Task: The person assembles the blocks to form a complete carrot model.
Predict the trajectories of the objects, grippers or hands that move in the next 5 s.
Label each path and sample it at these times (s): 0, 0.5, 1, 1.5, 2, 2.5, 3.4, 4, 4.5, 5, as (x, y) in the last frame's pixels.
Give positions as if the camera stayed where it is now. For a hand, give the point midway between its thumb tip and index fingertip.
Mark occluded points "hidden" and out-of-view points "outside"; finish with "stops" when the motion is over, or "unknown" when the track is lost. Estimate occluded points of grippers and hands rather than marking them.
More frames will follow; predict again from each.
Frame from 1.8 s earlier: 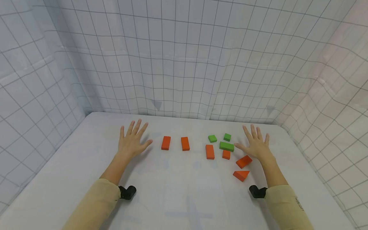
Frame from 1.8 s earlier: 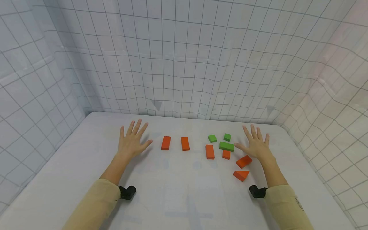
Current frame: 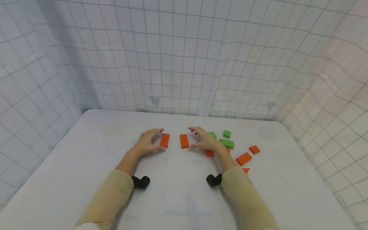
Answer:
orange rectangular block: (165, 140) (165, 140) (166, 141) (170, 149) (172, 160) stops
orange rectangular block: (184, 141) (184, 141) (184, 141) (184, 141) (184, 141) (184, 141) (184, 152) (181, 161) stops
left hand: (159, 139) (159, 140) (160, 141) (165, 150) (166, 160) stops
right hand: (183, 137) (180, 140) (180, 141) (180, 141) (180, 141) (180, 141) (180, 153) (176, 162) (176, 162) (193, 143)

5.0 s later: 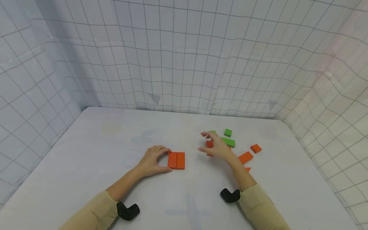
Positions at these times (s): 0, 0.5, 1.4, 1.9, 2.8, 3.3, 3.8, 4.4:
orange rectangular block: (210, 147) (210, 147) (204, 149) (192, 158) (189, 160) stops
right hand: (194, 142) (204, 146) (199, 150) (186, 159) (183, 161) (194, 149) (219, 145) (224, 151)

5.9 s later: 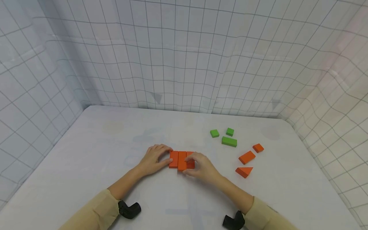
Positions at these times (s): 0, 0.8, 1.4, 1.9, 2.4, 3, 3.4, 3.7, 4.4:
right hand: (179, 167) (174, 173) (174, 173) (174, 173) (194, 149) (245, 139) (256, 145) (255, 148) (254, 145)

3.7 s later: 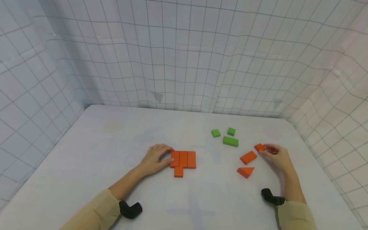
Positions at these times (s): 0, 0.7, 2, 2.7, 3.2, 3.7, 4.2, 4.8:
small orange square block: (260, 148) (260, 144) (192, 169) (188, 171) stops
right hand: (256, 148) (255, 144) (189, 168) (184, 172) (184, 172) (184, 172) (210, 147) (249, 151)

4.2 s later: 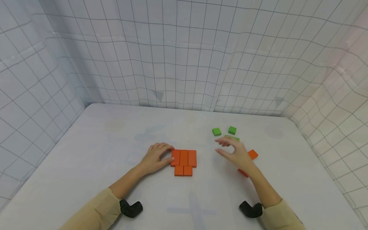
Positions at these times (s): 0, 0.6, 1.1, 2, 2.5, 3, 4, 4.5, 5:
orange rectangular block: (252, 155) (252, 155) (250, 157) (244, 149) (220, 150) (197, 165) (184, 182) stops
right hand: (210, 147) (250, 150) (248, 154) (244, 150) (221, 153) (198, 166) (184, 182) stops

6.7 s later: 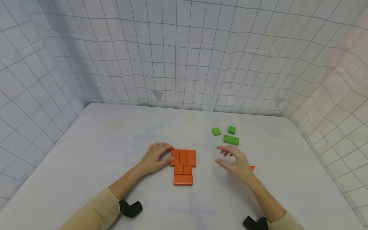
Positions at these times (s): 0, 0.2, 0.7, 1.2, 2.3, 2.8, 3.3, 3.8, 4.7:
orange triangular block: (252, 168) (252, 168) (252, 168) (246, 170) (201, 173) (184, 184) stops
right hand: (211, 156) (226, 155) (242, 167) (241, 171) (194, 175) (177, 187) (175, 188) stops

